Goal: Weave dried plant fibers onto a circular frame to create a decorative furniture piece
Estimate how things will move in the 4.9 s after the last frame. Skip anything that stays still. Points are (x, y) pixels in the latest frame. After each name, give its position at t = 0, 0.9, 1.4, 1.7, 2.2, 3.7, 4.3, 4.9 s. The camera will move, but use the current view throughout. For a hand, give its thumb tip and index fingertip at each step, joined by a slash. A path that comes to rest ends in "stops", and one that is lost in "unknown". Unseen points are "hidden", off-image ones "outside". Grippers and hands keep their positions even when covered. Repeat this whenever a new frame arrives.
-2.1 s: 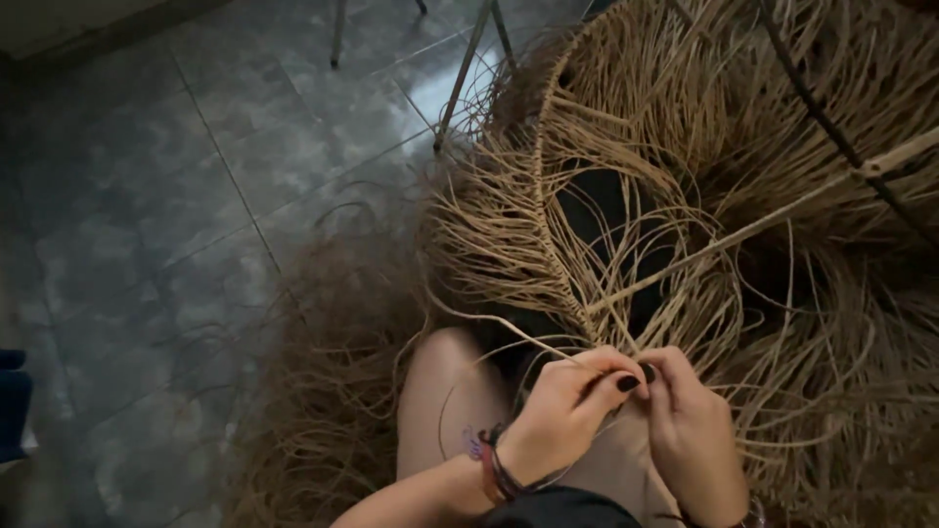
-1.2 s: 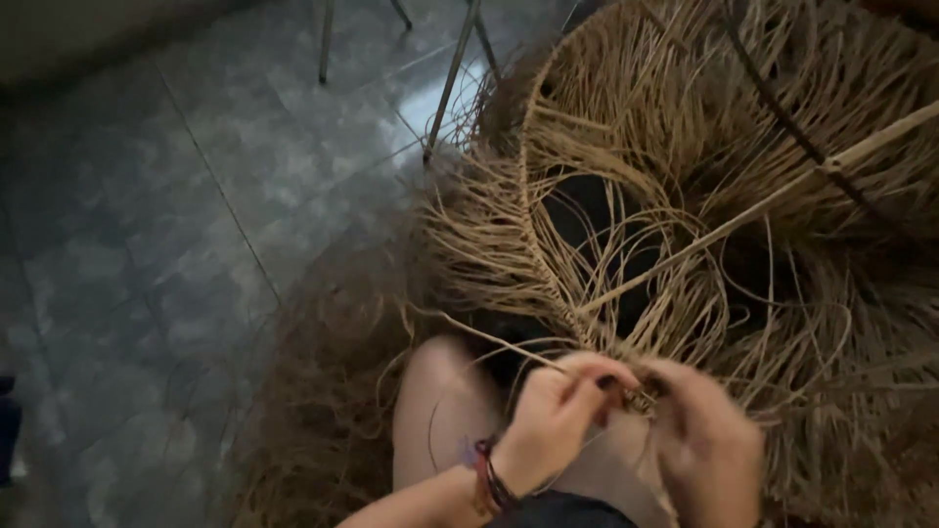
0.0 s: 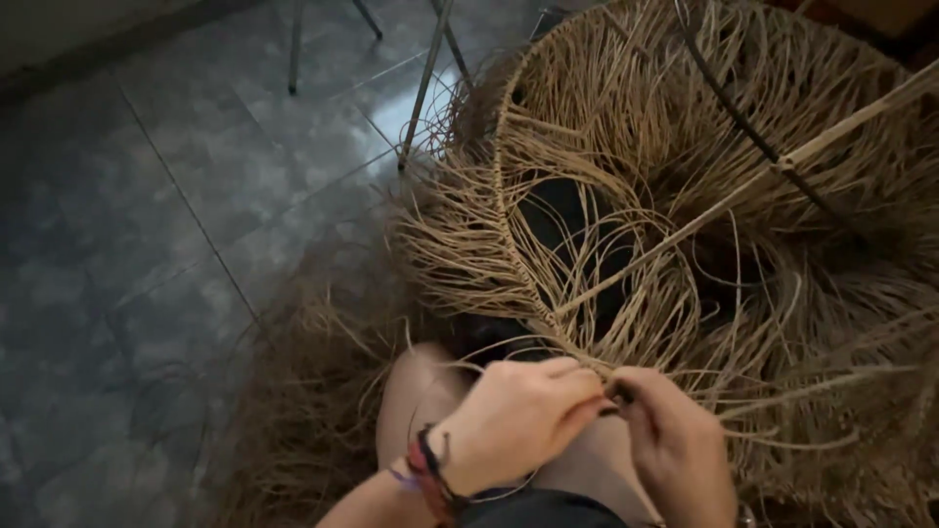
bunch of dried fiber strands: (612, 390) (617, 383) (621, 379) (622, 381) (578, 382) (568, 340) (618, 392) (615, 408)
left hand: (582, 398)/(580, 388) (590, 406)/(591, 392) (496, 369)/(494, 361) (596, 401)/(603, 384) (526, 385)/(529, 377) (481, 354)/(484, 348) (588, 403)/(600, 390) (560, 380)/(569, 370)
right hand: (641, 400)/(626, 380) (640, 393)/(629, 366) (746, 384)/(731, 365) (646, 385)/(629, 364) (635, 401)/(605, 364) (673, 379)/(654, 344) (654, 415)/(638, 383) (675, 421)/(656, 399)

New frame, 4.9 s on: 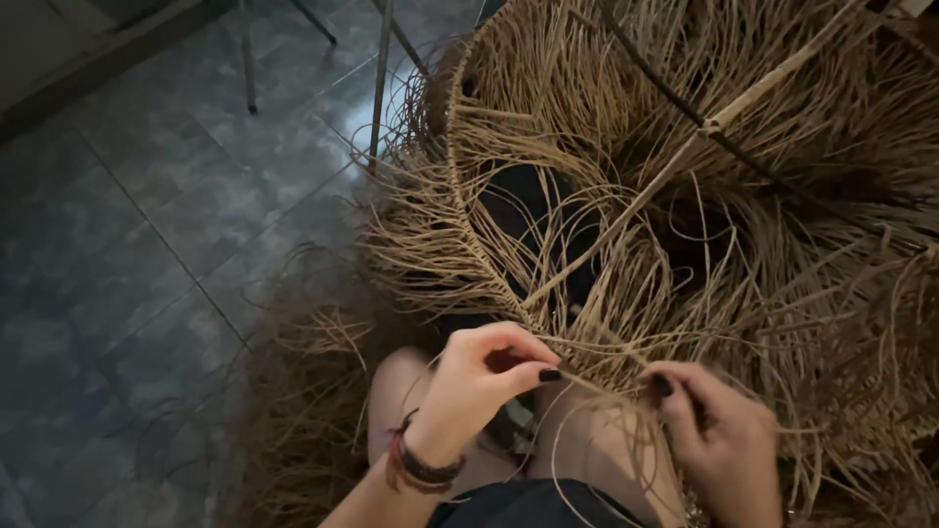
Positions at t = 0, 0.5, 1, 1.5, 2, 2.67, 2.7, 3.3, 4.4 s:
bunch of dried fiber strands: (605, 390) (593, 386) (600, 393) (636, 394) (580, 392) (514, 374) (511, 380) (478, 369) (514, 349)
left hand: (544, 369)/(552, 358) (557, 362)/(578, 347) (585, 387)/(589, 340) (514, 369)/(522, 360) (471, 385)/(479, 375) (428, 396)/(415, 341) (448, 399)/(423, 330) (427, 369)/(424, 370) (418, 377)/(427, 372)
right hand: (667, 395)/(647, 375) (632, 418)/(617, 391) (653, 424)/(636, 406) (785, 461)/(762, 435) (700, 425)/(682, 413) (569, 375)/(561, 370) (561, 380)/(553, 374) (519, 372)/(512, 367) (604, 354)/(589, 349)

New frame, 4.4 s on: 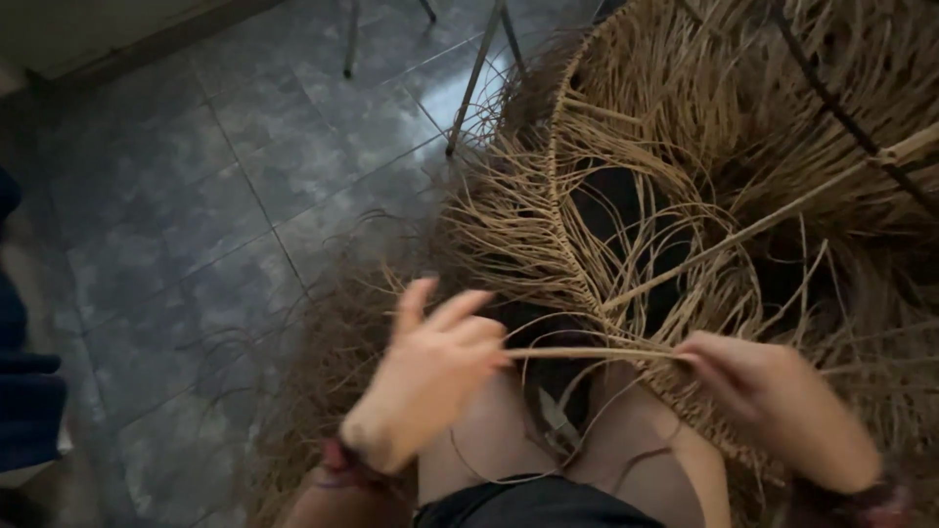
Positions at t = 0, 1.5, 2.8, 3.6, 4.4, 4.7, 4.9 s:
bunch of dried fiber strands: (590, 353) (650, 395) (877, 411) (922, 294) (928, 313) (910, 374) (875, 384)
left hand: (493, 362)/(502, 359) (617, 397)/(623, 360) (836, 441)/(865, 417) (862, 383)/(875, 296) (893, 333)/(902, 306) (821, 365)/(848, 352) (812, 407)/(812, 407)
right hand: (681, 376)/(664, 368) (683, 412)/(677, 408) (905, 454)/(891, 432) outside outside (881, 414)/(910, 386) (856, 423)/(827, 389)

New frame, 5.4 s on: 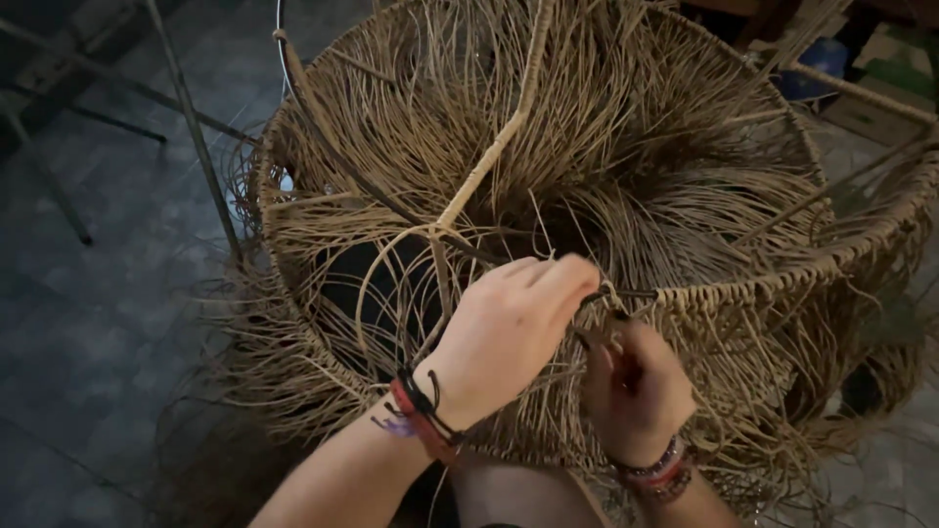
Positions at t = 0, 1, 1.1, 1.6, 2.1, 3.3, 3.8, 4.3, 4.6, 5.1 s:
bunch of dried fiber strands: (602, 298) (553, 346) (551, 347) (560, 357) (562, 354) (561, 355) (557, 357) (558, 358) (559, 359) (551, 355)
left hand: (582, 297)/(588, 281) (530, 369)/(535, 369) (517, 367)/(532, 356) (551, 404)/(543, 409) (559, 446)/(556, 461) (546, 457)/(540, 481) (543, 437)/(531, 461) (553, 409)/(551, 437) (549, 420)/(532, 449) (545, 417)/(533, 436)
right hand: (601, 333)/(618, 317) (565, 364)/(562, 356) (566, 367)/(561, 355) (590, 358)/(572, 350) (596, 362)/(566, 340) (585, 369)/(562, 341) (582, 372)/(555, 346) (578, 371)/(556, 346) stops

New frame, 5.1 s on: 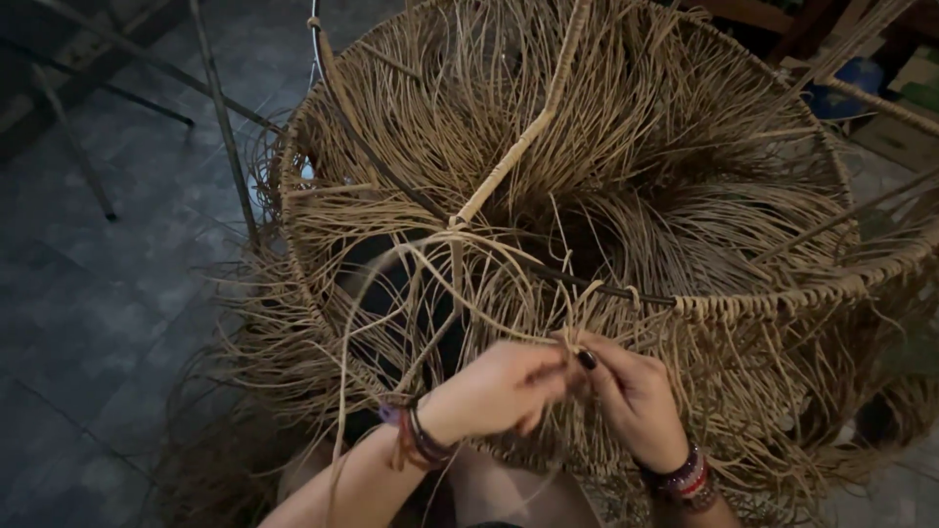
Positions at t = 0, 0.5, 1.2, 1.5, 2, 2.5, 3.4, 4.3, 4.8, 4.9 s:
bunch of dried fiber strands: (569, 345) (572, 346) (571, 343) (570, 342) (566, 346) (563, 332) (559, 231) (560, 308) (592, 320) (598, 336)
left hand: (560, 404)/(547, 422) (547, 395)/(532, 420) (546, 418)/(548, 434) (555, 431)/(545, 444) (534, 440)/(527, 457) (542, 297)/(554, 335) (543, 174)/(541, 216) (555, 308)/(549, 350) (572, 384)/(574, 412) (575, 404)/(575, 414)
right hand: (590, 364)/(568, 334) (594, 368)/(572, 336) (597, 365)/(579, 335) (595, 367)/(576, 336) (588, 372)/(566, 341) (574, 378)/(575, 409) (593, 383)/(576, 403) (560, 377)/(551, 380) (599, 291)/(600, 275) (626, 298)/(624, 284)

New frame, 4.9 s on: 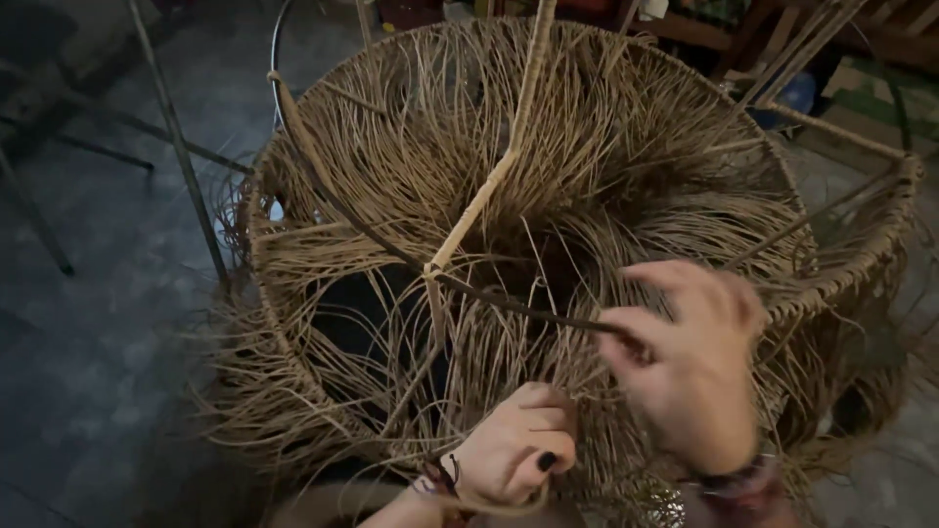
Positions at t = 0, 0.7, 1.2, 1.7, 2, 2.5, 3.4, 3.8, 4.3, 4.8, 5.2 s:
bunch of dried fiber strands: hidden hidden hidden hidden hidden outside outside outside (283, 511) outside outside
left hand: (559, 455)/(560, 463) outside outside (207, 511)/(209, 508) (200, 507)/(169, 519) outside outside outside outside outside outside
right hand: (599, 339)/(595, 325) outside/(445, 507) outside outside outside outside (377, 512)/(360, 503) outside/(335, 520) (364, 502)/(333, 491) (343, 505)/(326, 506) (348, 510)/(314, 495)

